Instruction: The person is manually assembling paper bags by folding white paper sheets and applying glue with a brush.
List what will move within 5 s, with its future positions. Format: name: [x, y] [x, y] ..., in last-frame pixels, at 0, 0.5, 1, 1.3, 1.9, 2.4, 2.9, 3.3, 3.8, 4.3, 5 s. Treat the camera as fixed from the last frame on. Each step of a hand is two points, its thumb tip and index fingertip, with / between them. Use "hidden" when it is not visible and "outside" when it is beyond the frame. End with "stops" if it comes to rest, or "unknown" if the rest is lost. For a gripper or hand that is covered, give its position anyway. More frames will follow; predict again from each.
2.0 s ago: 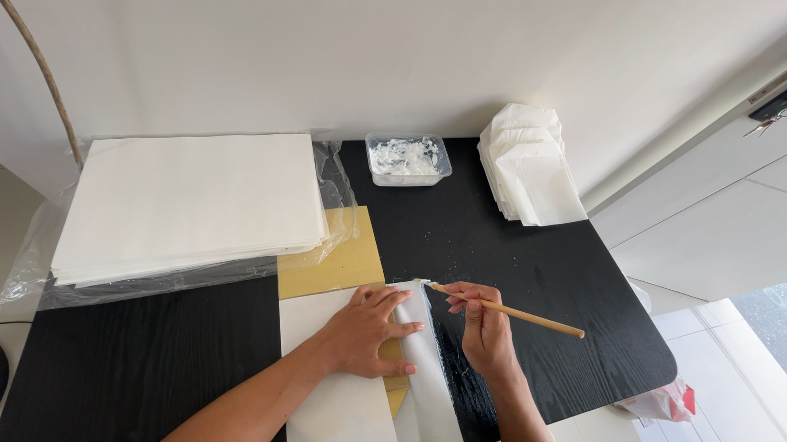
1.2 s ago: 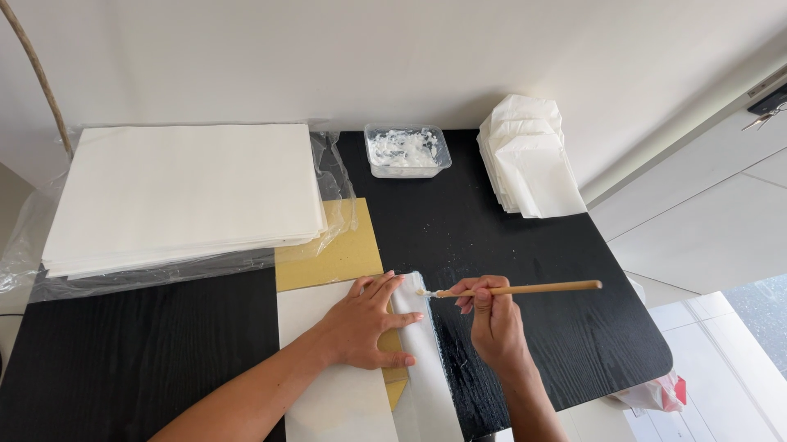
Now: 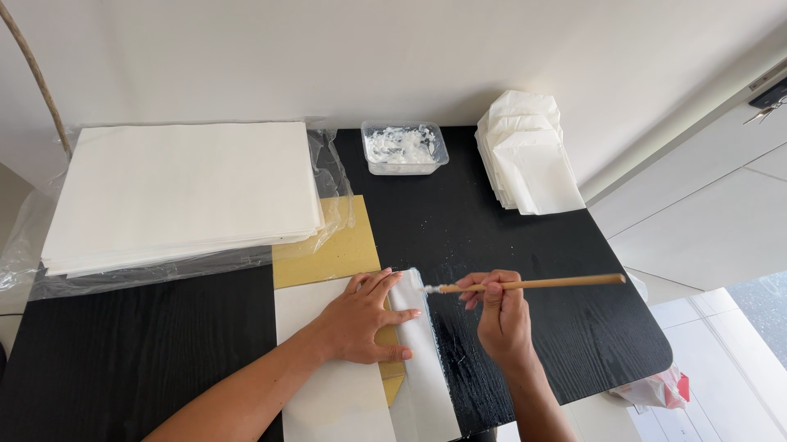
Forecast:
wooden glue brush: [521, 285] [514, 282] [506, 280] [524, 282] [527, 287] [517, 307] [526, 311] [496, 285] [508, 307] [510, 314] [527, 357]
right hand: [490, 283]/[481, 288] [487, 286]/[478, 292] [481, 280]/[472, 289] [502, 281]/[488, 288] [501, 289]/[486, 290] [468, 303]/[471, 305] [474, 303]/[469, 300] [456, 275]/[456, 278] [466, 314]/[454, 324] [466, 316]/[455, 322] [487, 342]/[474, 354]

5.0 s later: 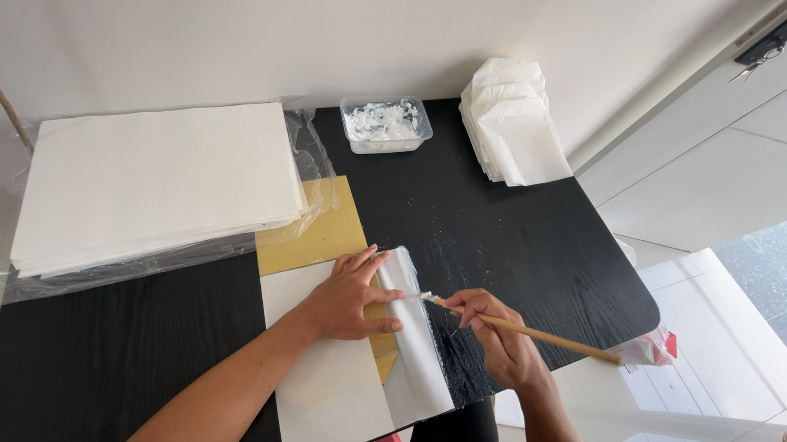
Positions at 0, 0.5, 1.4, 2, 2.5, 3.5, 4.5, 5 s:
wooden glue brush: [516, 328] [540, 332] [527, 351] [557, 320] [480, 100] [458, 92] [539, 290] [559, 389]
folded white paper sheet: [349, 354] [349, 354] [350, 354] [353, 354] [344, 342] [315, 288] [354, 347] [352, 353]
right hand: [476, 316]/[464, 328] [489, 322]/[476, 330] [483, 342]/[470, 356] [507, 328]/[496, 342] [447, 102]/[443, 107] [428, 99]/[422, 106] [533, 281]/[521, 282] [504, 372]/[491, 372]

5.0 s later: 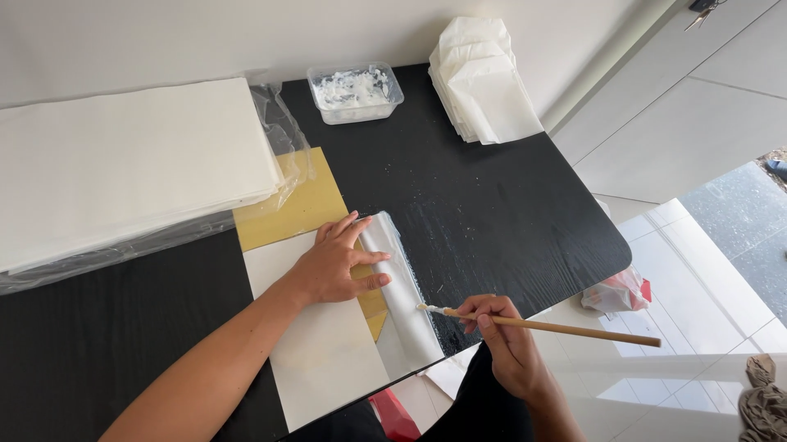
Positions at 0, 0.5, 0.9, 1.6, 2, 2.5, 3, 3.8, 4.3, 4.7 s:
wooden glue brush: [536, 325] [521, 310] [542, 305] [551, 318] [542, 321] [531, 315] [527, 274] [477, 224] [453, 180] [453, 163]
right hand: [484, 317]/[473, 318] [467, 299]/[460, 303] [485, 310]/[478, 321] [487, 310]/[482, 315] [492, 334]/[484, 348] [482, 328]/[476, 342] [479, 298]/[474, 317] [441, 245]/[435, 257] [423, 201]/[419, 211] [412, 173]/[407, 184]

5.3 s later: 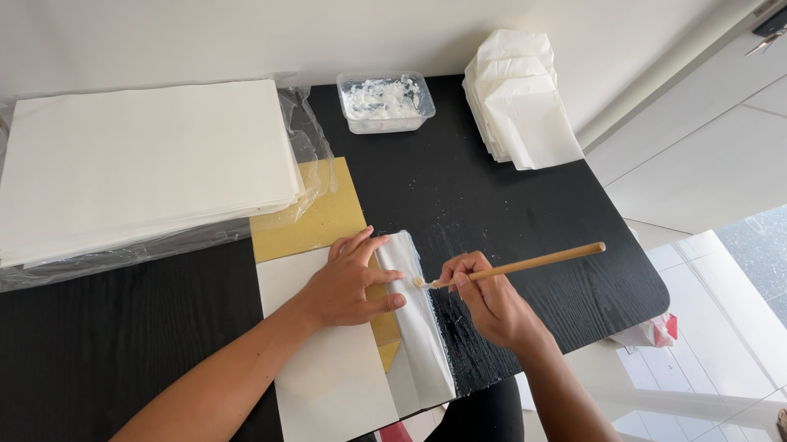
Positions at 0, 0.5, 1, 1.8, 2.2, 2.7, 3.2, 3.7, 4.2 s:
wooden glue brush: [509, 268] [526, 326] [559, 347] [544, 366] [582, 386] outside [587, 427] [549, 334] [507, 257]
right hand: [460, 274]/[455, 284] [474, 340]/[464, 356] [506, 374]/[495, 393] [491, 382]/[479, 395] [537, 387]/[523, 394] [506, 435]/[509, 425] [509, 425]/[512, 424] [485, 350]/[488, 355] [451, 275]/[456, 286]

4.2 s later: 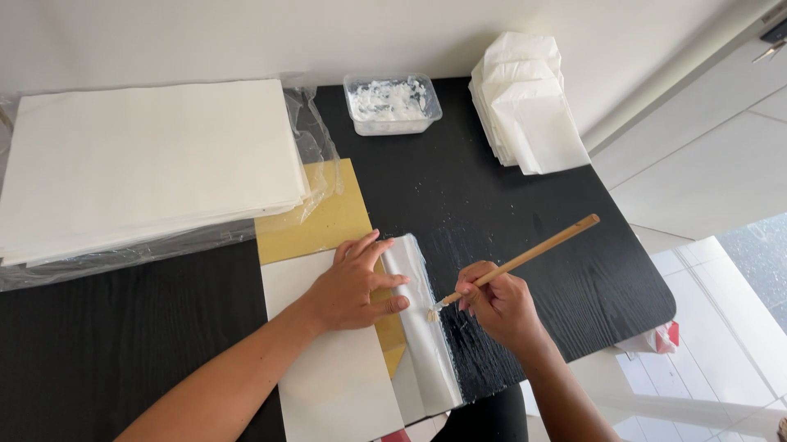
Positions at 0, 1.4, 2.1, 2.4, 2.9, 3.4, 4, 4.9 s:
wooden glue brush: [514, 263] [520, 289] [512, 331] [613, 224] [455, 95] [448, 110] [445, 118] [445, 118]
left hand: [412, 303]/[401, 286] [406, 298]/[407, 281] [405, 297]/[408, 278] [411, 293]/[395, 247] [411, 288]/[397, 237] [410, 288]/[396, 242] [413, 289]/[392, 240] [408, 281]/[380, 228]
right hand: [457, 280]/[462, 291] [464, 300]/[465, 308] [479, 367]/[483, 377] [521, 230]/[519, 238] [435, 88]/[439, 92] [446, 102]/[459, 128] [387, 253]/[376, 232] [377, 246]/[393, 220]

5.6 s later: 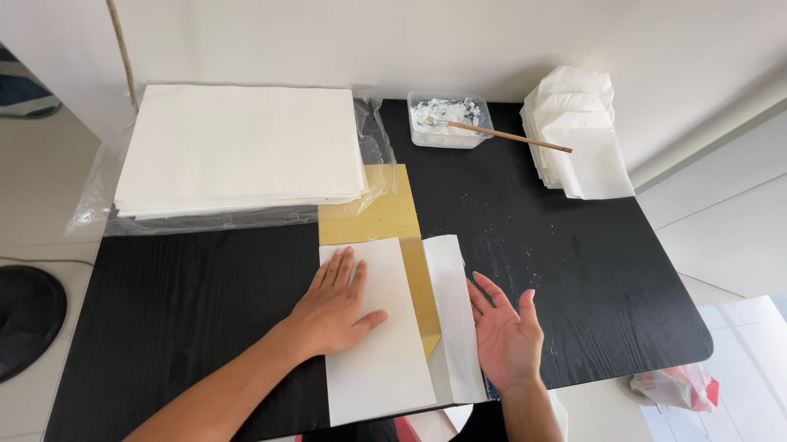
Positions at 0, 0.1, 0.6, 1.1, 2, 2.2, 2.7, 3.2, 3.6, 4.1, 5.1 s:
left hand: [387, 312]/[366, 261] [386, 335]/[365, 264] [387, 366]/[377, 272] [396, 351]/[401, 287] [401, 374]/[389, 268] [407, 366]/[402, 277] [406, 300]/[400, 282] [413, 312]/[404, 258] [402, 292]/[395, 252] outside/[428, 375] [390, 428]/[368, 357]
right hand: [530, 286]/[472, 277] [528, 281]/[461, 276] [520, 287]/[459, 269] [509, 284]/[453, 256] [473, 275]/[427, 254] [463, 272]/[417, 256] [437, 336]/[415, 329] [424, 366]/[414, 328] [427, 425]/[413, 385] [416, 310]/[399, 279] [430, 431]/[424, 377]

